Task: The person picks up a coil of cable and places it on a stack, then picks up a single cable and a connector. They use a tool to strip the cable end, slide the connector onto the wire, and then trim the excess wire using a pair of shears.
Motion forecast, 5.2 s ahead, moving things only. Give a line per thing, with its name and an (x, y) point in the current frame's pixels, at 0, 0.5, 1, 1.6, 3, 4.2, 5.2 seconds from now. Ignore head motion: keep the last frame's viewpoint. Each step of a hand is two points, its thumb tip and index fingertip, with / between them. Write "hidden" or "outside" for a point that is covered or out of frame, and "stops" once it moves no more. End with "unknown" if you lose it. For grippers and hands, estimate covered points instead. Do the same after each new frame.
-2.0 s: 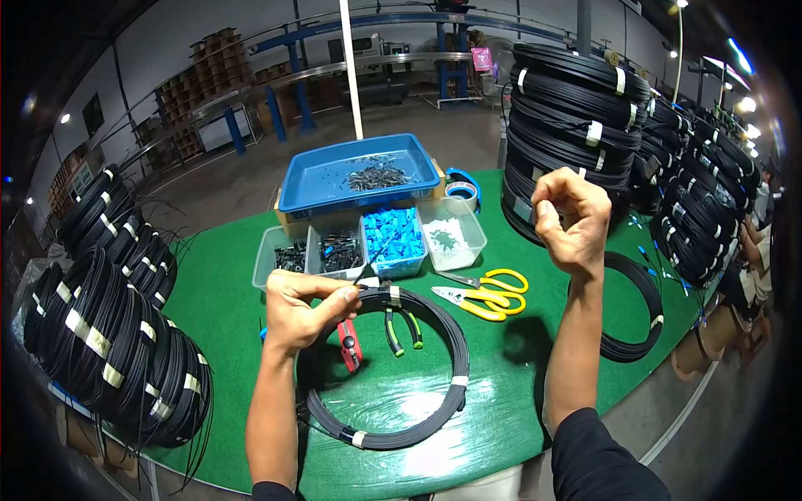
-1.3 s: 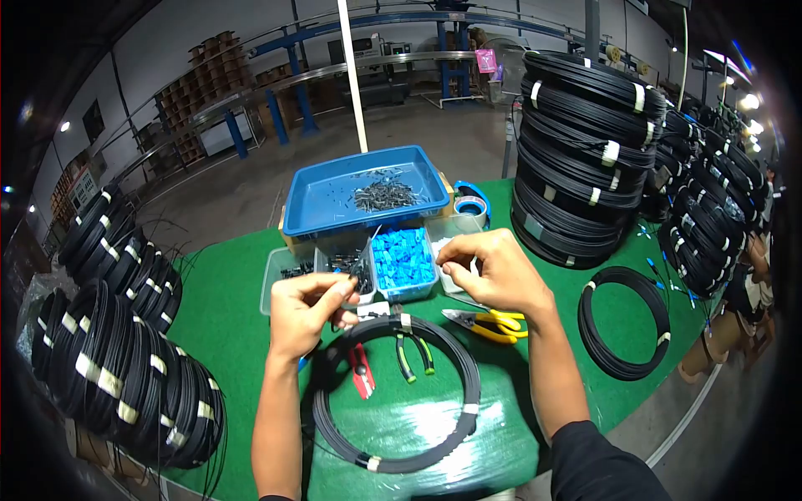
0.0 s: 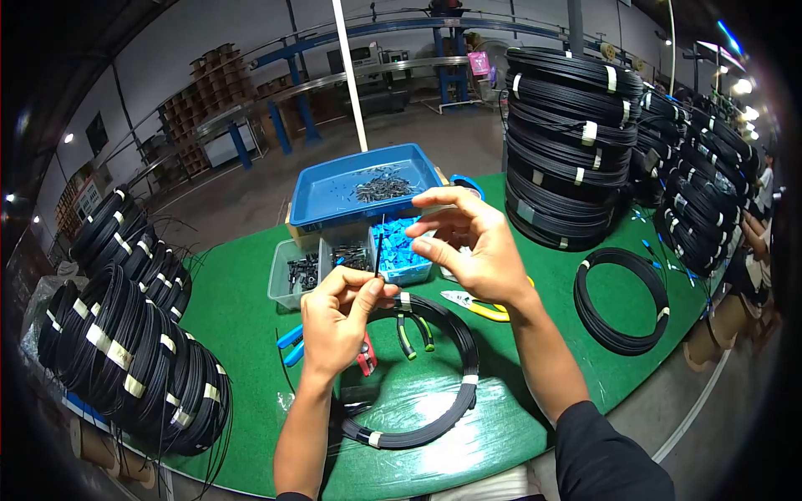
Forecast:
thin black cable: (377, 261) (398, 277) (398, 275) (394, 272) (398, 310) (395, 280) (376, 283)
left hand: (377, 281)/(376, 282) (399, 297)/(399, 296) (398, 295)/(398, 296) (392, 293)/(393, 294) (365, 306)/(374, 307) (395, 297)/(389, 287) (366, 291)/(360, 270)
right hand: (414, 245)/(419, 205) (404, 261)/(403, 217) (402, 261)/(400, 223) (407, 256)/(410, 243) (412, 313)/(414, 303) (391, 264)/(396, 254) (380, 295)/(379, 297)

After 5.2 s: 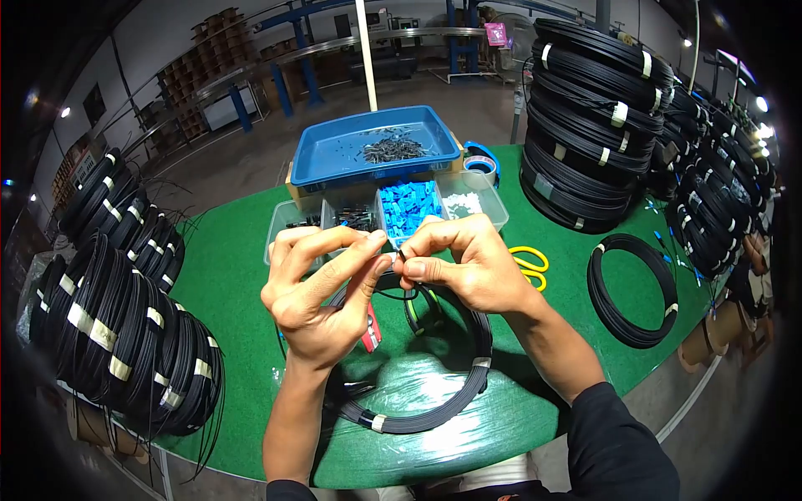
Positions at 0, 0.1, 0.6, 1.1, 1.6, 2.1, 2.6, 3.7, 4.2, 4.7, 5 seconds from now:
thin black cable: (396, 253) (396, 253) (394, 253) (392, 250) (392, 255) (424, 237) (437, 184) (423, 243) (433, 254) (417, 259) (419, 263)
left hand: (383, 261)/(380, 236) (384, 262)/(381, 239) (374, 257)/(368, 252) (390, 264)/(373, 256) (391, 265)/(370, 256) (387, 266)/(368, 255) (345, 162)/(342, 166) (414, 268)/(412, 258) (413, 278)/(415, 273) (401, 275)/(408, 279) (403, 275)/(409, 282)
right hand: (400, 267)/(397, 269) (400, 267)/(397, 269) (401, 272)/(400, 268) (399, 264)/(404, 257) (393, 271)/(399, 264) (420, 231)/(424, 233) (433, 178)/(435, 177) (426, 222)/(431, 217) (481, 194)/(470, 189) (447, 245)/(450, 150) (498, 190)/(518, 119)

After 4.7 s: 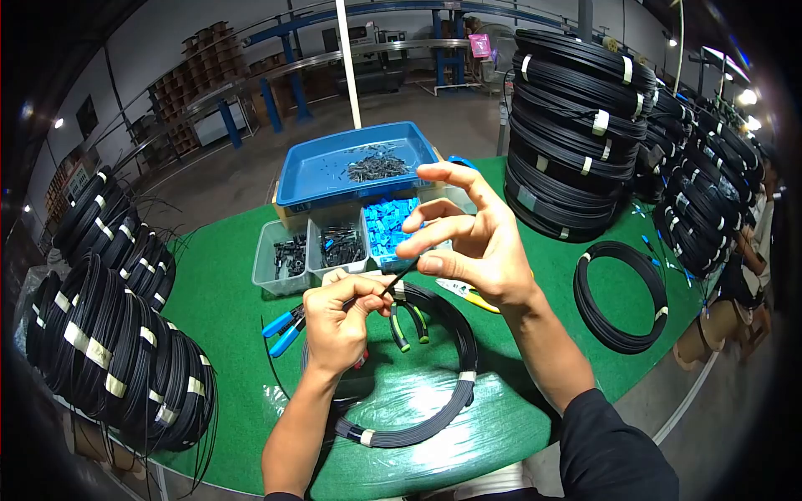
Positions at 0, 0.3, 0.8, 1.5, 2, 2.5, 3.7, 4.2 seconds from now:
thin black cable: (396, 279) (398, 282) (384, 266) (348, 295) (367, 289) (360, 296) (366, 291) (365, 279)
left hand: (380, 295)/(387, 299) (384, 295)/(389, 302) (375, 283)/(379, 288) (322, 289)/(308, 271) (238, 294)/(230, 265) (332, 294)/(267, 222) (322, 296)/(301, 241) (269, 288)/(238, 225)
right hand: (419, 269)/(422, 174) (467, 213)/(489, 139) (461, 202)/(481, 149) (366, 306)/(353, 295) (389, 301)/(389, 299) (388, 297)/(391, 298) (392, 293)/(397, 287) (390, 287)/(391, 276)

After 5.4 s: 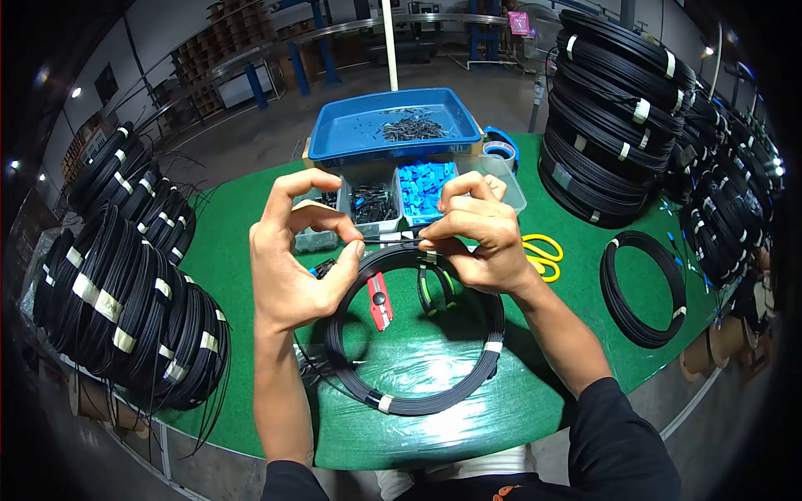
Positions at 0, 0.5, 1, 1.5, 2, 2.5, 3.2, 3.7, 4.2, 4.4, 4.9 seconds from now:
thin black cable: (395, 242) (394, 244) (424, 236) (418, 241) (425, 241) (426, 239) (411, 229) (323, 192) (475, 231) (474, 237) (424, 209)
left hand: (353, 245)/(331, 180) (353, 251)/(331, 180) (331, 254)/(280, 167) (382, 252)/(358, 204) (355, 262)/(326, 185) (336, 247)/(298, 191) (390, 254)/(377, 207) (339, 201)/(356, 208) (467, 231)/(462, 244) (467, 239)/(458, 255) (419, 210)/(422, 226)
right hand: (434, 248)/(433, 240) (437, 252)/(430, 243) (445, 244)/(449, 246) (442, 250)/(443, 250) (443, 251)/(442, 250) (446, 245)/(445, 245) (436, 238)/(434, 240) (481, 211)/(471, 182) (536, 255)/(526, 241) (521, 265)/(512, 252) (515, 274)/(515, 254)

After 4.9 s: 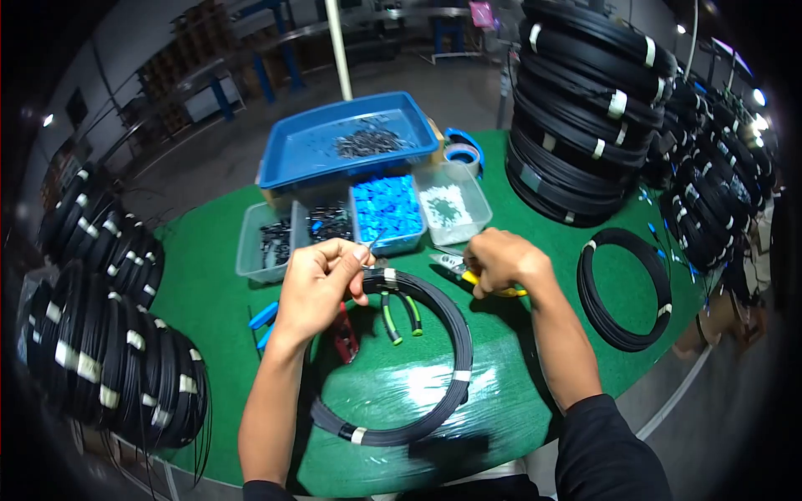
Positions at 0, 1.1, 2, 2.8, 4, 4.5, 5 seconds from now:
thin black cable: (371, 247) (327, 238) (331, 249) hidden (330, 245) stops
yellow-handled wire stripper: (470, 273) (420, 215) (395, 222) (395, 223) stops
left hand: (364, 249)/(370, 264) (313, 255)/(328, 248) (323, 266)/(329, 257) unknown
right hand: (482, 295)/(482, 272) (402, 247)/(414, 229) (407, 224)/(388, 222) (406, 225)/(389, 226) (401, 235)/(391, 232) stops

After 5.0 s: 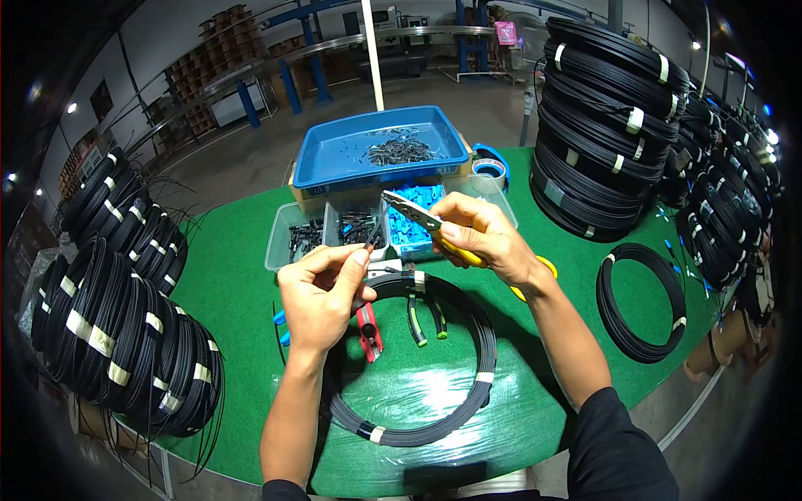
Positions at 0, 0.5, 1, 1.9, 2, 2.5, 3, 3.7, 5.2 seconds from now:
thin black cable: (372, 237) (374, 238) (390, 238) (397, 246) (385, 239) (363, 160) (356, 157) (352, 238) (398, 272)
yellow-handled wire stripper: (435, 227) (437, 225) (449, 221) (511, 161) (504, 163) (451, 132) (438, 129) (501, 280) hidden
left hand: (364, 253)/(369, 249) (366, 254)/(371, 250) (382, 263)/(386, 261) (389, 269)/(394, 270) (376, 253)/(381, 254) (359, 159)/(361, 167) (350, 161)/(354, 169) (342, 252)/(344, 245) (373, 299)/(334, 228)
right hand: (442, 227)/(432, 230) (445, 228)/(434, 228) (457, 234)/(449, 227) (503, 180)/(510, 182) (503, 178)/(511, 178) (447, 144)/(453, 144) (433, 144)/(448, 145) (487, 282)/(494, 260) (420, 283)/(429, 296)

